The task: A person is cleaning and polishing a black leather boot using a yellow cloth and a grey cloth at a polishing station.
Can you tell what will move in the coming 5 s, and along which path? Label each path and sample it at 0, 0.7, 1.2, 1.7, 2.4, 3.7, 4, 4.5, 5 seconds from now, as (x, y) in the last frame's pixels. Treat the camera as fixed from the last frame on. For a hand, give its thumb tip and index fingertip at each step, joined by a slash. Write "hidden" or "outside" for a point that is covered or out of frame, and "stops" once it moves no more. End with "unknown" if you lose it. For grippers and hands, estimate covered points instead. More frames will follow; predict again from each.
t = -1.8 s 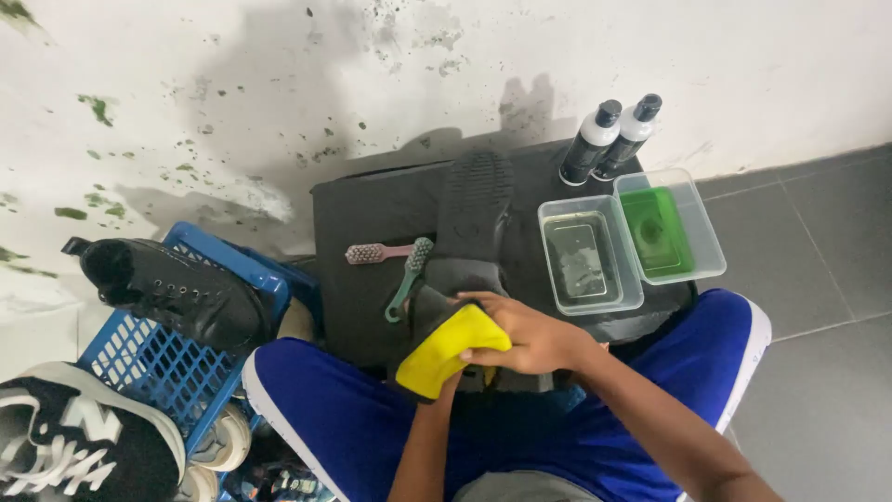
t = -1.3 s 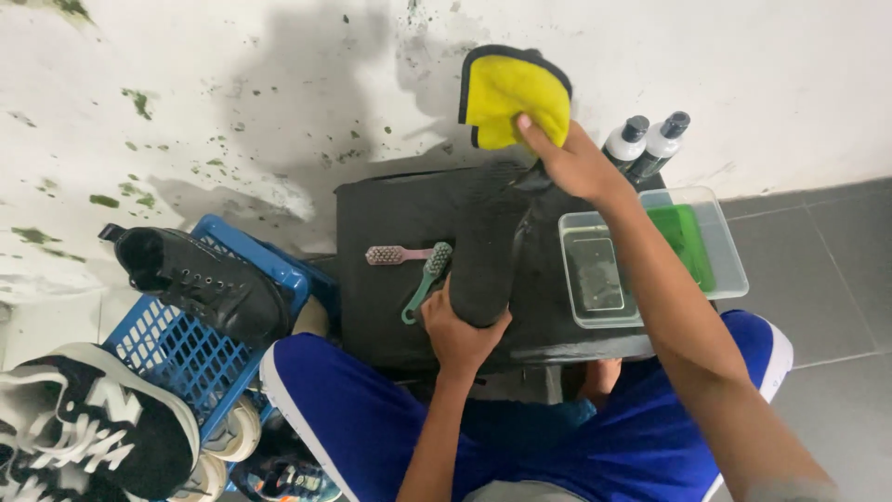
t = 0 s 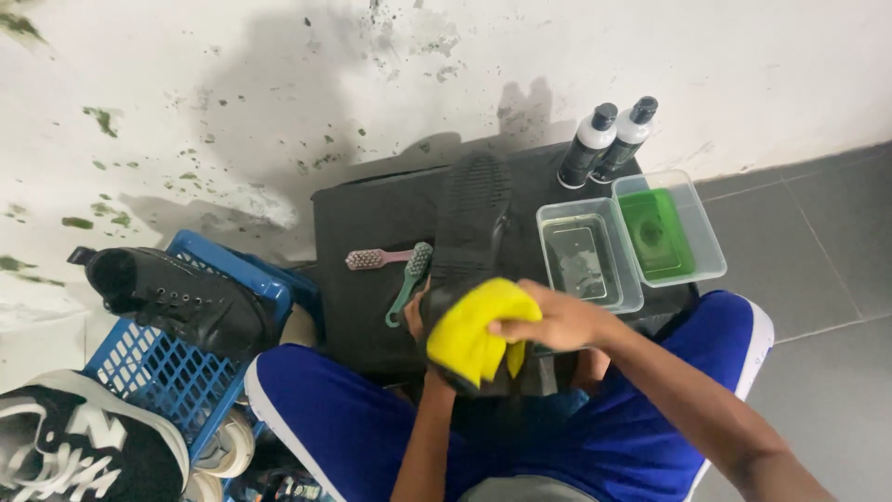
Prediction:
black leather boot: (468, 234) (454, 256) (454, 224) (449, 268) (453, 242) (457, 244) (447, 246) (462, 217) (459, 275)
yellow and grey cloth: (477, 329) (438, 203) (433, 318) (475, 232) (455, 153) (491, 111) (442, 175) (427, 287) (484, 155)
left hand: (465, 294)/(437, 278) (487, 300)/(431, 268) (492, 306)/(446, 284) (488, 301)/(438, 278) stops
right hand: (504, 329)/(488, 337) (441, 235)/(442, 221) (435, 351)/(431, 340) (491, 225)/(479, 223) (448, 165)/(462, 170) (495, 121)/(489, 103) (432, 180)/(435, 173) (435, 310)/(451, 304) (500, 157)/(479, 170)

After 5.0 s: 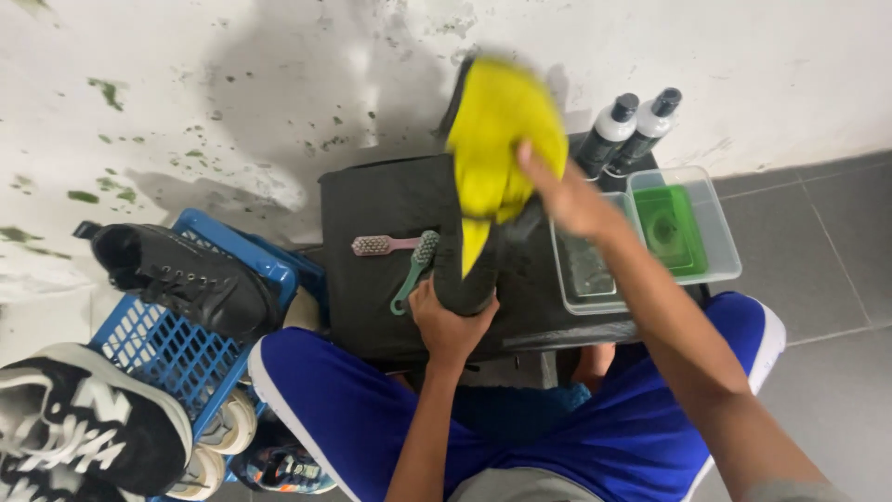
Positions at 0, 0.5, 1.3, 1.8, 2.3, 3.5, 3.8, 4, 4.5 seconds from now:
black leather boot: (471, 265) (469, 236) (479, 211) (472, 229) (468, 267) (468, 209) stops
yellow and grey cloth: (502, 142) (451, 159) (475, 308) (493, 86) (453, 217) (449, 290) (462, 290) (466, 288) (450, 319)
left hand: (497, 291)/(449, 264) (494, 291)/(446, 259) (501, 296)/(459, 273) (495, 289)/(446, 262) (496, 287)/(450, 264) (372, 312)/(380, 286) (426, 331)/(376, 279) (472, 337)/(436, 258) (396, 276)/(377, 278)
right hand: (519, 144)/(495, 158) (457, 176)/(462, 173) (498, 321)/(502, 330) (477, 106)/(485, 103) (451, 252)/(455, 244) (483, 307)/(458, 270) (497, 285)/(474, 256) (494, 270)/(491, 252) (532, 279)/(531, 258)

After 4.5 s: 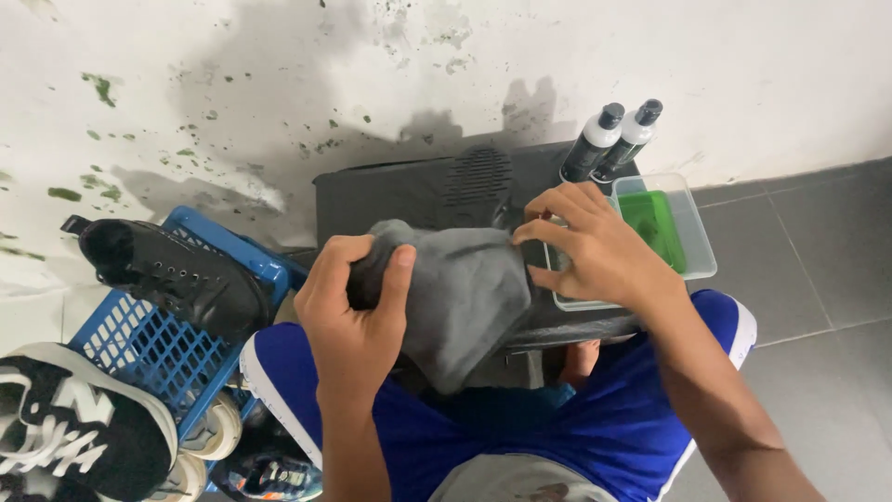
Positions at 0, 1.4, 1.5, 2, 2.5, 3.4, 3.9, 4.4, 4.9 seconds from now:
black leather boot: (474, 192) (474, 192) (474, 192) (474, 192) (440, 266) (456, 228) (448, 264) (465, 216) (459, 235)
yellow and grey cloth: (453, 293) (458, 129) (461, 145) (455, 193) (464, 227) (549, 107) (456, 202) (465, 309) (482, 114)
left hand: (408, 246)/(389, 249) (409, 203)/(412, 178) (436, 219)/(447, 202) (490, 233)/(465, 209) (475, 280)/(415, 266) (490, 284)/(414, 259) (484, 282)/(416, 259) (486, 287)/(428, 269) (484, 286)/(424, 262)
right hand: (526, 261)/(525, 239) (496, 155)/(476, 119) (494, 206)/(481, 163) (463, 213)/(453, 159) (467, 245)/(446, 218) (491, 167)/(482, 136) (459, 208)/(442, 191) (465, 314)/(440, 318) (496, 129)/(491, 63)

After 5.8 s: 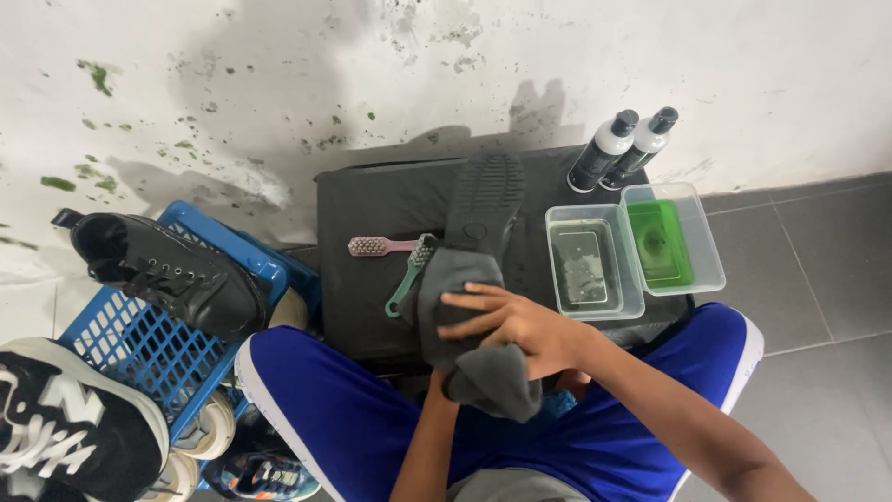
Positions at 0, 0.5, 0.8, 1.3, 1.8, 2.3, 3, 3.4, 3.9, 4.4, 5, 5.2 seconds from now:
black leather boot: (482, 218) (484, 239) (476, 268) (491, 194) (482, 260) (470, 288) (481, 237) (484, 241) (502, 176) (484, 233) (483, 248) (479, 271)
yellow and grey cloth: (471, 328) (544, 93) (484, 198) (465, 290) (552, 147) (467, 217) (520, 365) (537, 96) (463, 253) (500, 352) (521, 109) (478, 195)
left hand: (495, 305)/(436, 271) (504, 299)/(436, 266) (504, 298)/(437, 270) (503, 303)/(438, 273) (506, 302)/(440, 271) (501, 298)/(434, 272) (493, 301)/(435, 274) (504, 300)/(436, 272) (497, 297)/(452, 288) (500, 299)/(446, 281) (502, 301)/(440, 268) (504, 303)/(442, 270)
right hand: (486, 369)/(463, 370) (524, 157)/(511, 128) (481, 213)/(464, 190) (485, 346)/(450, 335) (506, 221)/(482, 199) (478, 245)/(456, 222) (570, 402)/(478, 341) (522, 182)/(504, 136) (479, 291)/(451, 276) (575, 384)/(532, 328) (496, 158)/(495, 136) (481, 227)/(469, 188)

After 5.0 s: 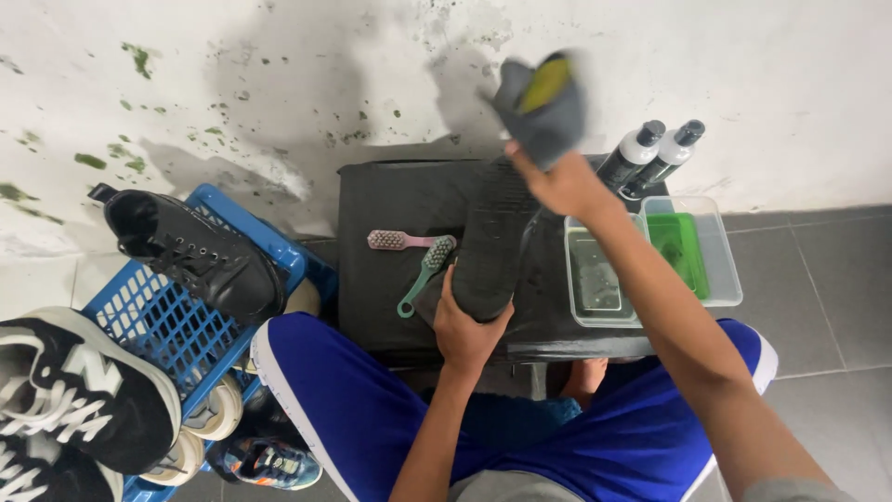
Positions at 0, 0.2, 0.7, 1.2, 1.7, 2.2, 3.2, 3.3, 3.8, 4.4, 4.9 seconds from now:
black leather boot: (495, 243) (490, 265) (515, 174) (494, 242) (510, 198) (507, 216) (488, 249) (486, 257) (498, 221) (410, 223) (420, 232)
yellow and grey cloth: (541, 106) (491, 189) (481, 259) (544, 141) (483, 236) (511, 322) (496, 180) (491, 185) (469, 324) (570, 152) (550, 218)
smaller grey cloth with yellow backing: (428, 303) (428, 303) (428, 303) (428, 303) (428, 303) (428, 303) (428, 303) (428, 303) (428, 303) (428, 303) (459, 309)
left hand: (511, 295)/(450, 260) (512, 298)/(452, 262) (515, 296)/(473, 279) (506, 298)/(451, 266) (514, 294)/(453, 259) (513, 299)/(457, 265) (512, 289)/(449, 254) (510, 290)/(448, 256) (513, 294)/(470, 261) (397, 281)/(360, 278) (378, 310)/(361, 293)
right hand: (513, 153)/(512, 132) (493, 221)/(483, 183) (479, 317)/(451, 276) (560, 141)/(568, 96) (505, 278)/(487, 236) (530, 276)/(476, 248) (504, 188)/(505, 181) (502, 204)/(506, 189) (474, 317)/(480, 321) (608, 129)/(588, 151) (471, 309)/(473, 268)

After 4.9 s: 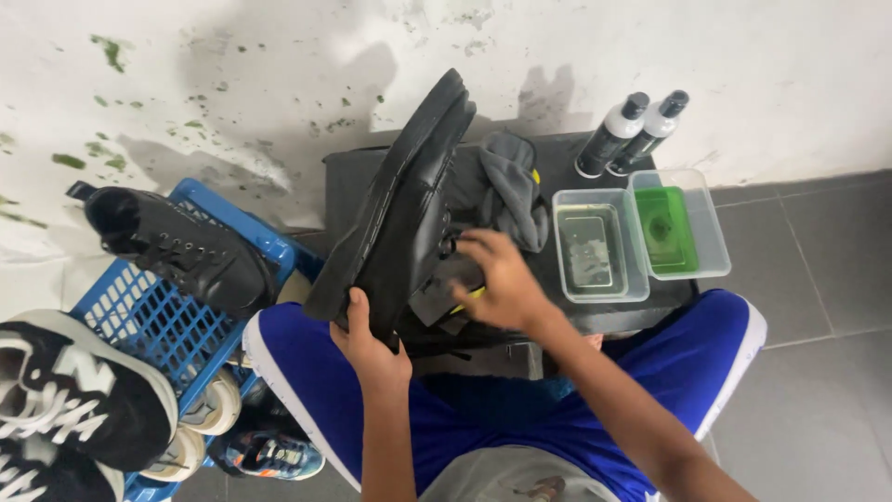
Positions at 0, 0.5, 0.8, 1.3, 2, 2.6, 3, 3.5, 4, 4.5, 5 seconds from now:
black leather boot: (401, 216) (433, 206) (474, 207) (479, 219) (473, 220) (466, 258) (479, 244) (480, 240) (479, 244) (482, 254) (502, 207)
smaller grey cloth with yellow backing: (446, 293) (482, 325) (573, 344) (557, 295) (534, 204) (478, 217) (526, 186) (474, 142) (498, 157) (494, 197) (492, 258)
left hand: (363, 296)/(346, 280) (371, 259)/(369, 251) (420, 256)/(424, 256) (442, 264)/(419, 290) (491, 290)/(436, 237) (469, 270)/(444, 262) (454, 258)/(442, 260) (457, 256)/(443, 256) (463, 254)/(452, 247) (466, 258)/(454, 249) (438, 260)/(459, 278)
right hand: (457, 292)/(457, 250) (491, 331)/(499, 323) (591, 306)/(576, 301) (623, 253)/(556, 244) (548, 190)/(550, 181) (466, 233)/(479, 213) (553, 111)/(552, 130) (480, 185)/(487, 157) (485, 184)/(473, 152) (499, 237)/(480, 224) (494, 290)/(480, 294)

